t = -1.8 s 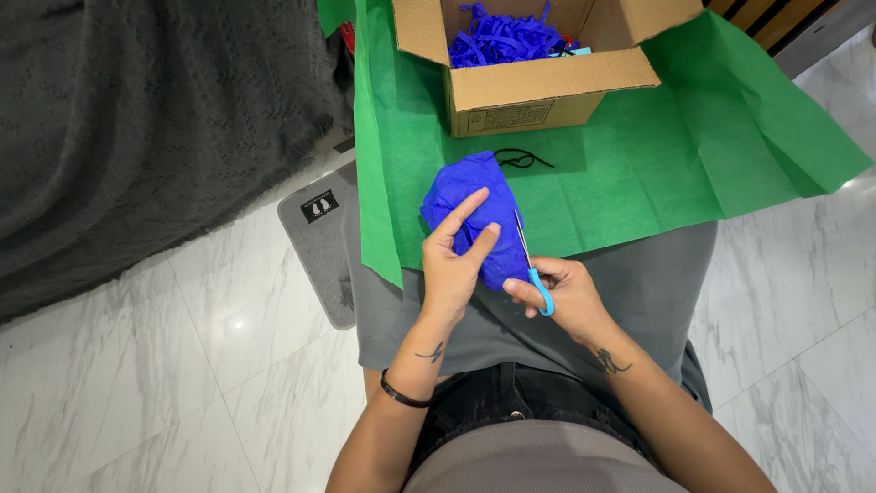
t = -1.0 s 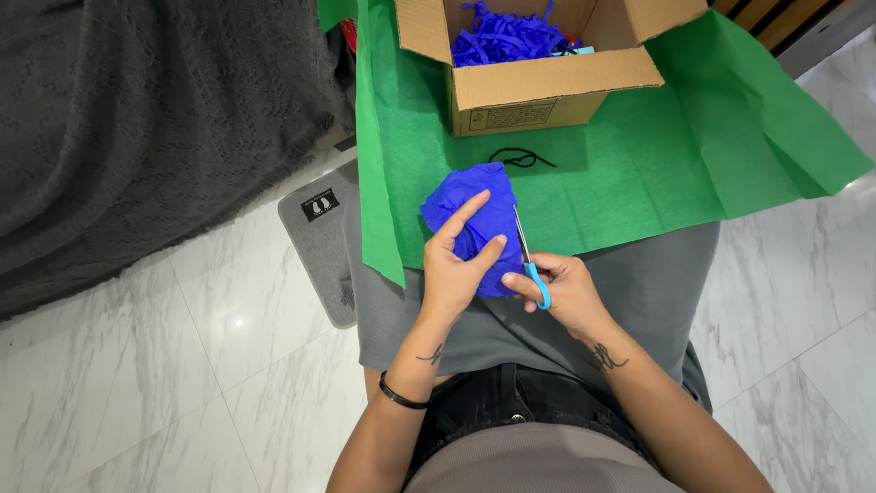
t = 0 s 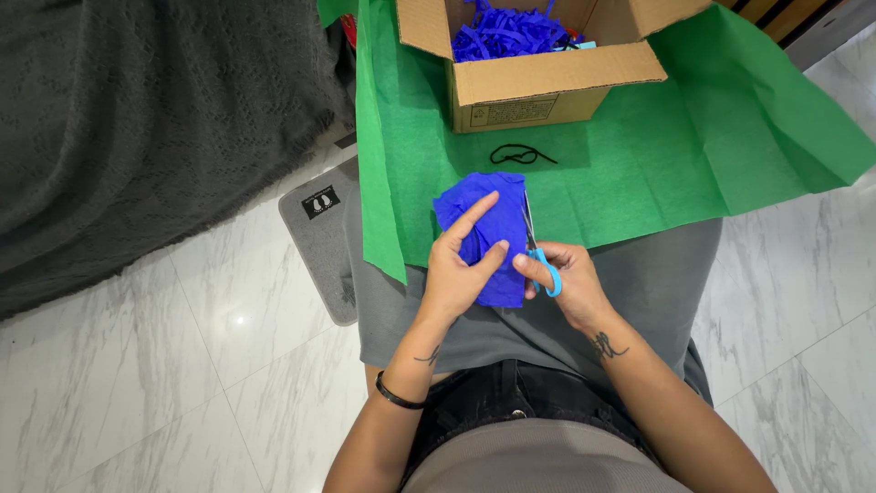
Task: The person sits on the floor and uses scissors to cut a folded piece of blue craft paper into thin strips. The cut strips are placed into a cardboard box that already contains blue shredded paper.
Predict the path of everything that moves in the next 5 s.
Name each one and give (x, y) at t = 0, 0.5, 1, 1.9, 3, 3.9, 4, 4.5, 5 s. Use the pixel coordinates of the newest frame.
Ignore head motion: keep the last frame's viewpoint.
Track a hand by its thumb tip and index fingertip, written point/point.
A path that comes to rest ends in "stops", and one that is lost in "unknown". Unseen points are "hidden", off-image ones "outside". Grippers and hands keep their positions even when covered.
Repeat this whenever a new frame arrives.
folded blue craft paper: (487, 234) (494, 241) (497, 245) (450, 218) (452, 217) (469, 228) stops
scissors with light blue handles: (535, 249) (537, 244) (542, 236) (532, 296) (527, 288) (532, 286) stops
left hand: (505, 246)/(496, 195) (510, 252)/(505, 203) (513, 259)/(512, 210) (487, 235)/(432, 175) (487, 234)/(437, 174) (502, 249)/(459, 184) (505, 251)/(464, 186) (495, 242)/(470, 192) (494, 240)/(466, 193)
right hand: (517, 262)/(510, 261) (518, 256)/(513, 258) (524, 247)/(518, 250) (517, 319)/(508, 309) (511, 309)/(506, 301) (517, 302)/(509, 301) stops

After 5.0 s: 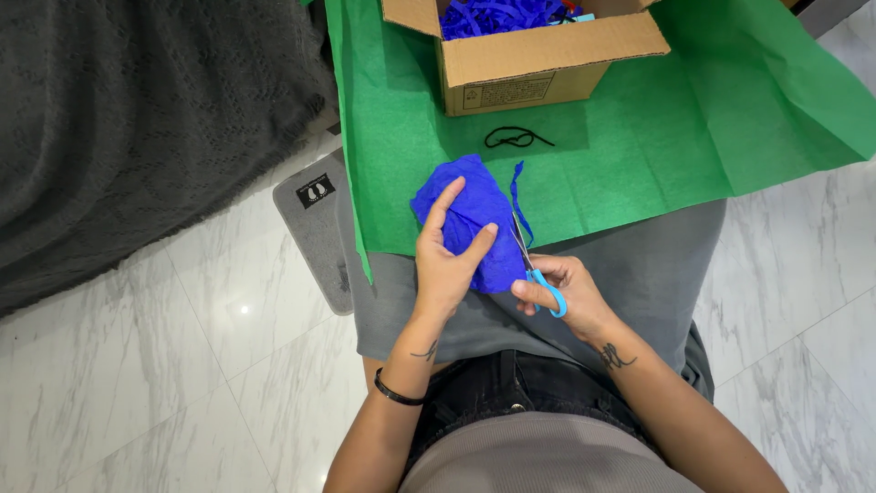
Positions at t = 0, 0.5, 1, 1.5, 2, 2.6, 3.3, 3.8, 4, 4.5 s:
folded blue craft paper: (471, 222) (475, 221) (480, 225) (487, 233) (497, 242) (472, 223) (447, 209) (444, 206) (450, 209) (456, 212)
scissors with light blue handles: (532, 270) (529, 266) (529, 255) (533, 247) (539, 236) (542, 234) (522, 285) (527, 287) (530, 286) (526, 278)
left hand: (495, 229)/(464, 180) (495, 226)/(474, 185) (500, 233)/(477, 185) (509, 246)/(491, 195) (515, 254)/(502, 201) (495, 237)/(459, 177) (475, 223)/(422, 160) (478, 227)/(418, 156) (485, 233)/(422, 158) (488, 235)/(427, 159)
right hand: (514, 288)/(512, 288) (507, 284)/(509, 285) (509, 271)/(515, 275) (514, 259)/(509, 259) (521, 244)/(515, 249) (524, 244)/(517, 248) (505, 310)/(502, 300) (510, 312)/(509, 304) (515, 307)/(511, 302) (506, 302)/(505, 294)

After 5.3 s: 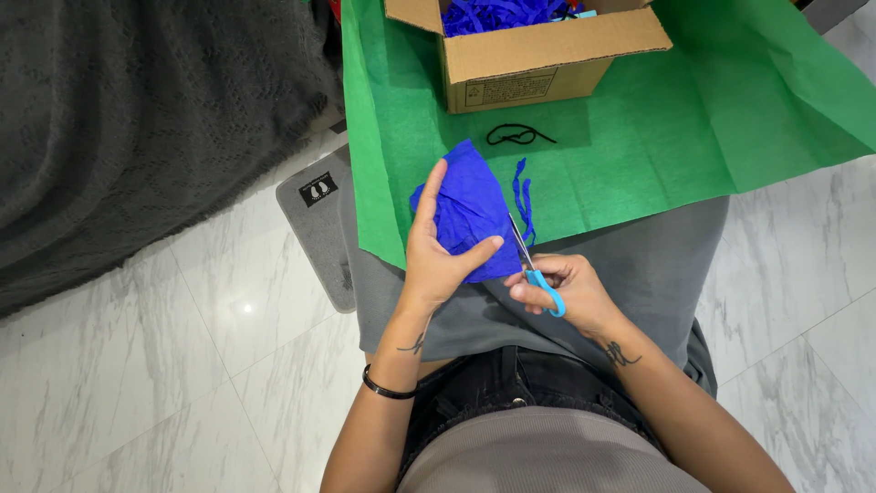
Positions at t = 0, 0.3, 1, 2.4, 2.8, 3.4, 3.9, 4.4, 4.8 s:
folded blue craft paper: (468, 214) (478, 216) (483, 219) (495, 229) (497, 231) (470, 219) (454, 204) stops
scissors with light blue handles: (532, 270) (534, 264) (532, 246) (536, 231) (536, 228) (558, 216) (533, 282) stops
left hand: (500, 243)/(444, 161) (509, 250)/(457, 165) (513, 254)/(467, 167) (519, 277)/(494, 182) (520, 281)/(498, 186) (504, 249)/(457, 166) (487, 225)/(421, 154) stops
right hand: (514, 291)/(511, 284) (516, 284)/(519, 283) (515, 262)/(517, 267) (517, 242)/(511, 247) (516, 238)/(513, 243) (539, 227)/(529, 231) (517, 307)/(512, 300) stops

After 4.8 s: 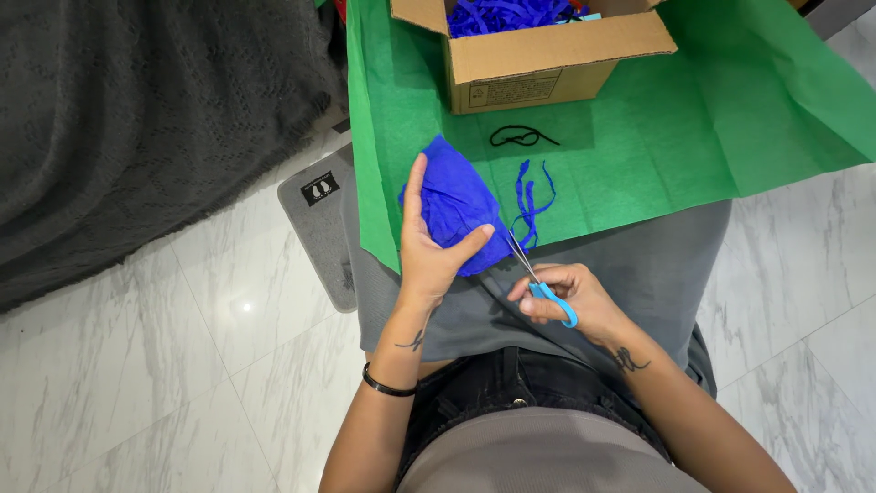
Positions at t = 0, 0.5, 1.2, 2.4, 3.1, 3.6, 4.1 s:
folded blue craft paper: (456, 207) (451, 194) (454, 199) (476, 222) (476, 224) (481, 229) (492, 238)
scissors with light blue handles: (538, 283) (540, 278) (533, 272) (535, 268) (530, 261) (530, 254) (536, 245)
left hand: (491, 231)/(427, 156) (492, 231)/(483, 209) (497, 228)/(482, 186) (494, 224)/(486, 200) (499, 231)/(486, 189) (502, 236)/(484, 182) (510, 246)/(498, 189)
right hand: (521, 307)/(518, 301) (526, 303)/(519, 296) (513, 295)/(513, 290) (514, 291)/(512, 281) (510, 280)/(513, 279) (510, 271)/(514, 274) (518, 257)/(518, 263)

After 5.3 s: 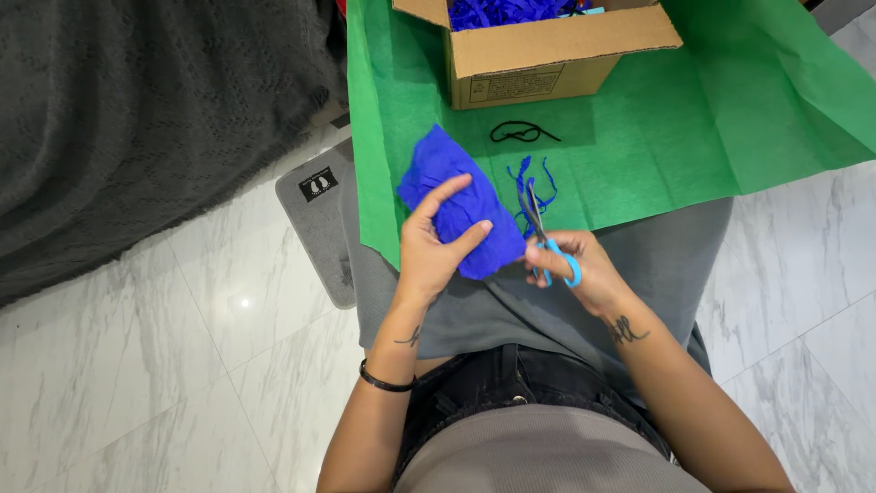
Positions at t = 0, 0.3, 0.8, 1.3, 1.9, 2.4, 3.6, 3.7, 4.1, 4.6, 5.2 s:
folded blue craft paper: (460, 204) (450, 197) (451, 200) (457, 200) (466, 206) (477, 214) (481, 223) (478, 222) (489, 233) (491, 239) (498, 247)
scissors with light blue handles: (543, 241) (545, 278) (539, 275) (539, 271) (538, 269) (538, 260) (534, 258) (532, 259) (536, 251) (536, 248) (536, 237)
left hand: (488, 227)/(469, 181) (484, 223)/(454, 167) (485, 225)/(459, 174) (492, 227)/(468, 175) (496, 231)/(475, 179) (505, 238)/(487, 186) (503, 232)/(487, 185) (501, 231)/(486, 184) (510, 242)/(493, 186) (512, 246)/(493, 187) (519, 254)/(505, 196)
right hand: (529, 253)/(524, 260) (530, 302)/(522, 295) (522, 302)/(520, 293) (523, 297)/(520, 290) (518, 292)/(518, 286) (517, 281)/(522, 280) (513, 279)/(518, 278) (514, 279)/(522, 279) (518, 268)/(522, 270) (518, 267)/(522, 271) (518, 249)/(513, 253)

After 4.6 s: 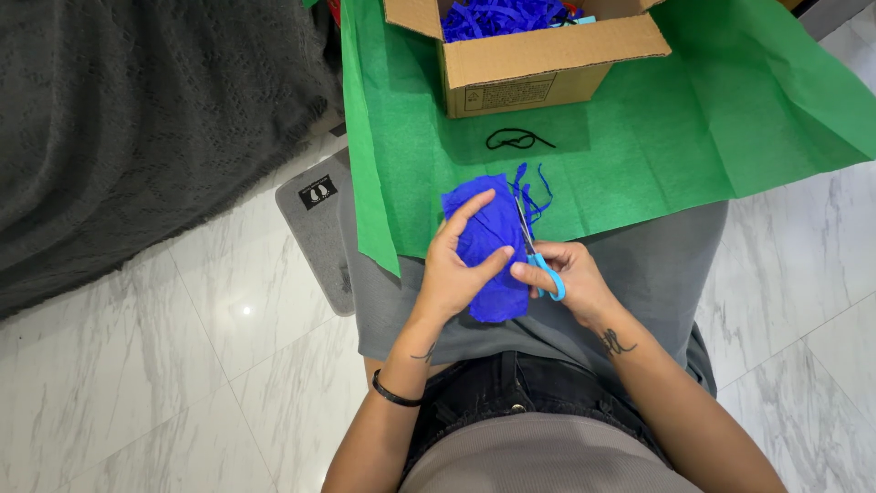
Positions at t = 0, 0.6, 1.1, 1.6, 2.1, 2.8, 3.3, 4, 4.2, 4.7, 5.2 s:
folded blue craft paper: (489, 245) (495, 253) (493, 251) (459, 213) (450, 205) (452, 207) (457, 211) (471, 220) (478, 225) stops
scissors with light blue handles: (534, 253) (534, 242) (534, 233) (544, 250) (535, 291) (537, 287) (534, 281) (532, 272) stops
left hand: (509, 252)/(490, 193) (516, 260)/(502, 202) (514, 263)/(503, 205) (491, 240)/(471, 195) (491, 237)/(454, 175) (493, 238)/(456, 176) (499, 244)/(464, 178) (499, 237)/(481, 189) (505, 247)/(483, 186) (505, 246)/(485, 186) (501, 237)/(479, 183)
right hand: (516, 272)/(520, 276) (516, 254)/(512, 258) (515, 244)/(512, 249) (527, 266)/(522, 268) (519, 317)/(516, 309) (520, 312)/(518, 303) (515, 304)/(514, 297) (513, 292)/(517, 291) (515, 285)/(514, 280) (516, 282)/(520, 283) (517, 286)/(520, 283)

